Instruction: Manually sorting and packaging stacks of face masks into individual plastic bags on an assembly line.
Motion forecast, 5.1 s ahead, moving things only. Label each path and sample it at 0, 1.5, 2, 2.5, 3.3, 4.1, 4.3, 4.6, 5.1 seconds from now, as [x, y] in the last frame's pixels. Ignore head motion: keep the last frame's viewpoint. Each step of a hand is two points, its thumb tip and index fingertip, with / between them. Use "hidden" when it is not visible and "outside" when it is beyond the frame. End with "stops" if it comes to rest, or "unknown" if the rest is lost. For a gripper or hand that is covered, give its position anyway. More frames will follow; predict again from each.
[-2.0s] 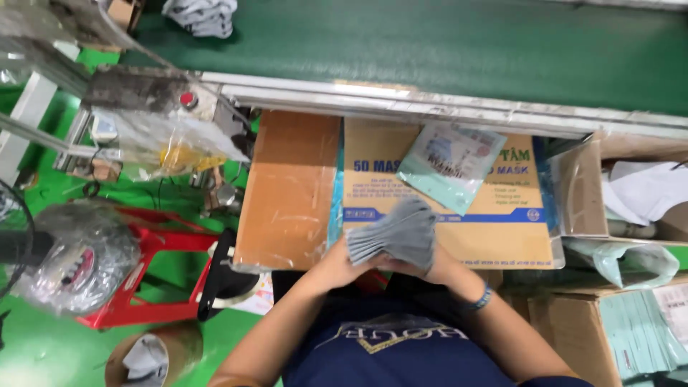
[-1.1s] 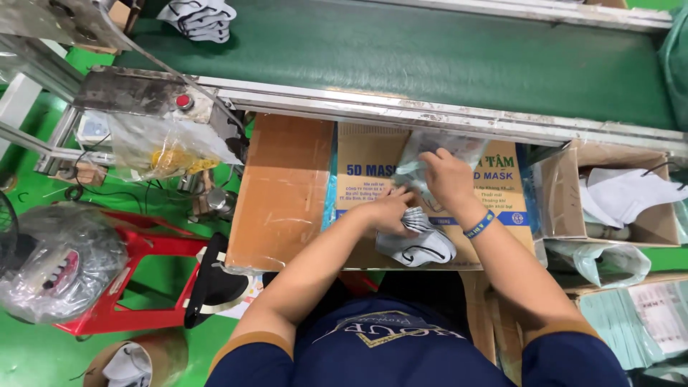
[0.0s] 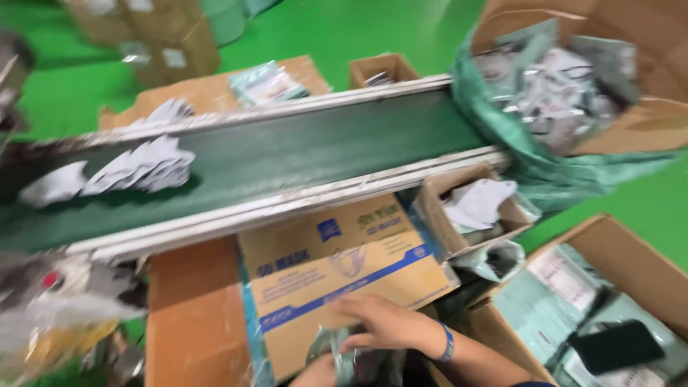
stack of mint plastic bags: [267, 86] [267, 86] [279, 113] [279, 96] [462, 160] [333, 288] [300, 328] [313, 253] [319, 258]
left hand: [337, 375]/[342, 364] [261, 159]/[257, 154] [271, 119]/[240, 117] [265, 92]/[250, 87] [437, 163]/[424, 148] [247, 233]/[243, 221] [94, 268]/[91, 265] [27, 328]/[17, 329] [113, 242]/[86, 211]

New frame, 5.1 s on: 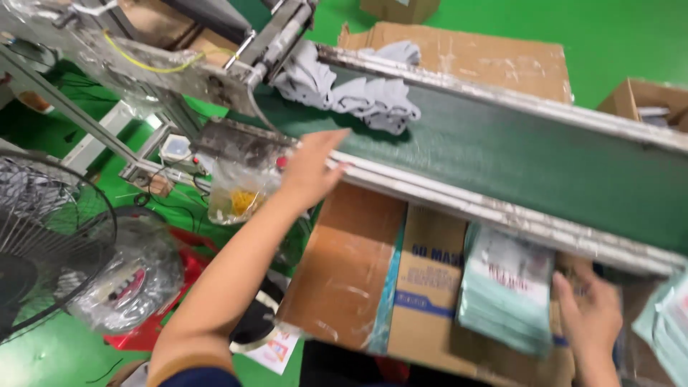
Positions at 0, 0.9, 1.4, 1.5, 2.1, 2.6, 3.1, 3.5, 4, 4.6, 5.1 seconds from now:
stack of grey face masks: [376, 104] [446, 248] [405, 310] [391, 303] [369, 307] [370, 310] [374, 325] [379, 334] [467, 364] [474, 326] [478, 289]
mint plastic mask bag: hidden hidden hidden hidden hidden hidden hidden hidden [493, 280] [510, 297] [526, 310]
left hand: [348, 168]/[346, 131] [447, 301]/[436, 264] [366, 323]/[379, 279] [394, 334]/[398, 296] [359, 334]/[361, 287] [370, 341]/[366, 299] [363, 318]/[364, 292] [367, 361]/[370, 330] [457, 357]/[471, 318] [465, 332]/[474, 314] [456, 314]/[460, 294]
right hand: [556, 280]/[588, 271] [427, 309]/[438, 271] [424, 318]/[422, 300] [405, 318]/[410, 297] [380, 338]/[383, 297] [388, 331]/[385, 311] [384, 325]/[375, 302] [377, 386]/[371, 354] [487, 313]/[492, 314] [513, 312]/[503, 304] [467, 334]/[477, 305]

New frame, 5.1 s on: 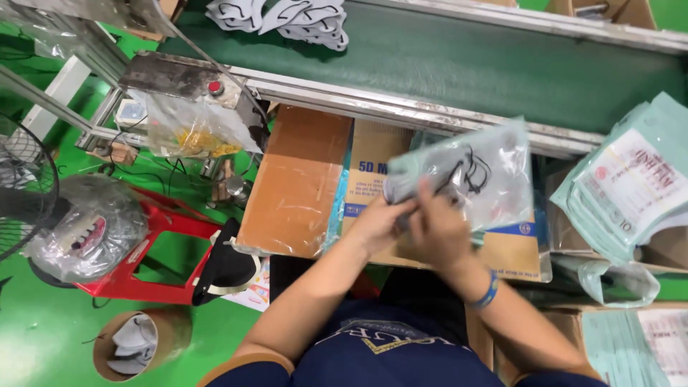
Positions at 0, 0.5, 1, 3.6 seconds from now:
mint plastic mask bag: [468, 177] [427, 270] [436, 281] hidden
left hand: [413, 202]/[417, 186] [414, 278]/[414, 271] [412, 266]/[413, 253] [312, 186]/[315, 184]
right hand: [419, 211]/[424, 179] [443, 270]/[429, 253] [453, 256]/[449, 256] outside

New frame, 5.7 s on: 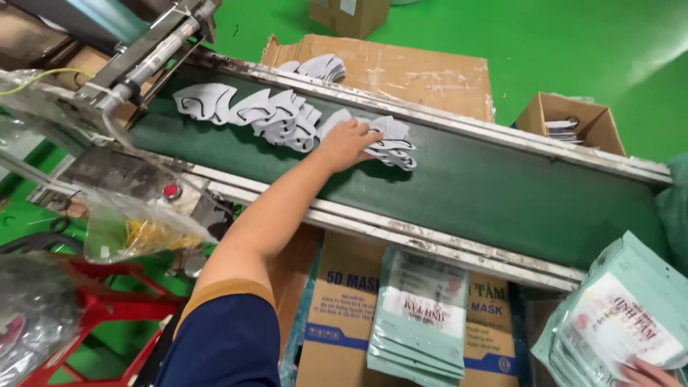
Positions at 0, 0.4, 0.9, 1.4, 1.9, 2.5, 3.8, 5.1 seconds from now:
stack of grey face masks: [376, 142] [422, 165] outside [349, 329] [312, 305] [309, 329] [397, 314] outside
mint plastic mask bag: hidden hidden hidden hidden hidden hidden [422, 298] outside
left hand: [370, 159]/[379, 133] [400, 198]/[388, 167] outside/[328, 367] [323, 380]/[336, 327] [293, 350]/[288, 294] outside/[284, 337] [379, 331]/[385, 312] outside/[385, 368]

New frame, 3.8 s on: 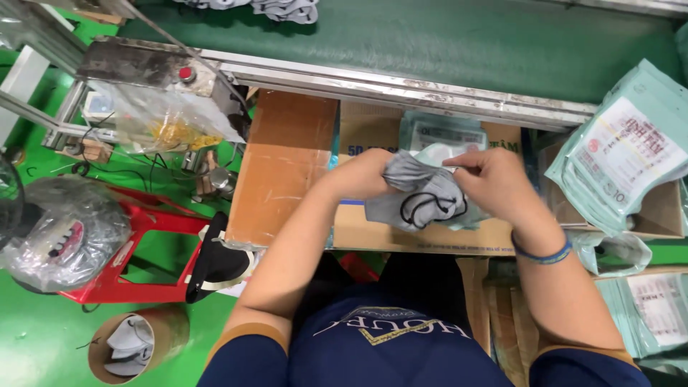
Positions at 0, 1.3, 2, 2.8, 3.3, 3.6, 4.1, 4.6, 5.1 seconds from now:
stack of mint plastic bags: [443, 145] [443, 145] [443, 145] [443, 145] [414, 145] [464, 176] [483, 201] stops
stack of grey face masks: [419, 193] [437, 264] outside hidden hidden hidden hidden hidden hidden
mint plastic mask bag: [446, 161] [438, 252] outside hidden hidden hidden hidden hidden hidden
stack of grey face masks: [285, 9] [285, 9] [285, 9] [285, 9] [368, 9] [345, 73] [344, 182] [326, 209] [326, 226]
left hand: [409, 191]/[412, 178] [428, 235]/[422, 207] [408, 195]/[406, 163] [383, 76]/[373, 12] [375, 13]/[373, 14] [329, 52]/[325, 59] [325, 214]/[287, 155] [328, 232]/[318, 188] [320, 239]/[313, 192]
right hand: [457, 174]/[449, 166] [449, 237]/[442, 228] outside [471, 205]/[482, 185] [355, 181]/[356, 157] [392, 194]/[397, 172] [362, 208]/[356, 179] [329, 237]/[335, 190] [334, 248]/[332, 210]

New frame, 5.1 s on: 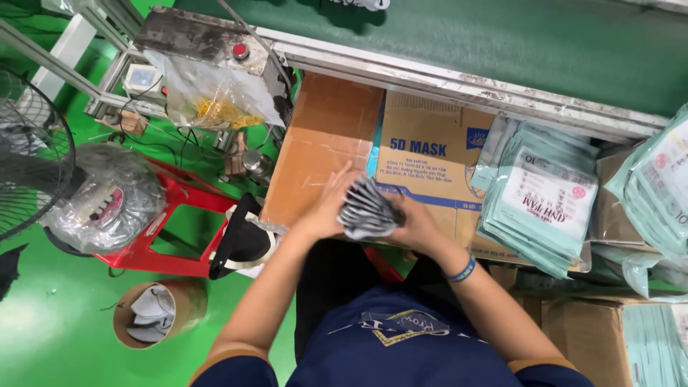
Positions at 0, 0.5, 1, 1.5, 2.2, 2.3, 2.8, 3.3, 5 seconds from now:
stack of grey face masks: [369, 210] [404, 196] [416, 218] [486, 270] [530, 262] [533, 237] [475, 191] [501, 184] hidden
mint plastic mask bag: hidden hidden hidden [539, 189] [555, 178] [543, 177] [528, 184] [498, 178] [539, 293]
left hand: [363, 222]/[361, 175] [374, 245]/[369, 178] [393, 215]/[405, 184] [471, 271]/[474, 245] [496, 262]/[504, 239] [495, 236]/[506, 218] [467, 197]/[461, 188] [456, 207]/[466, 191] unknown
right hand: [378, 232]/[378, 194] [388, 237]/[389, 207] [527, 241]/[530, 223] [520, 208]/[516, 190] [544, 196]/[532, 189] [551, 202]/[534, 192] [477, 213]/[486, 179] [451, 228]/[458, 191] [528, 296]/[526, 292]

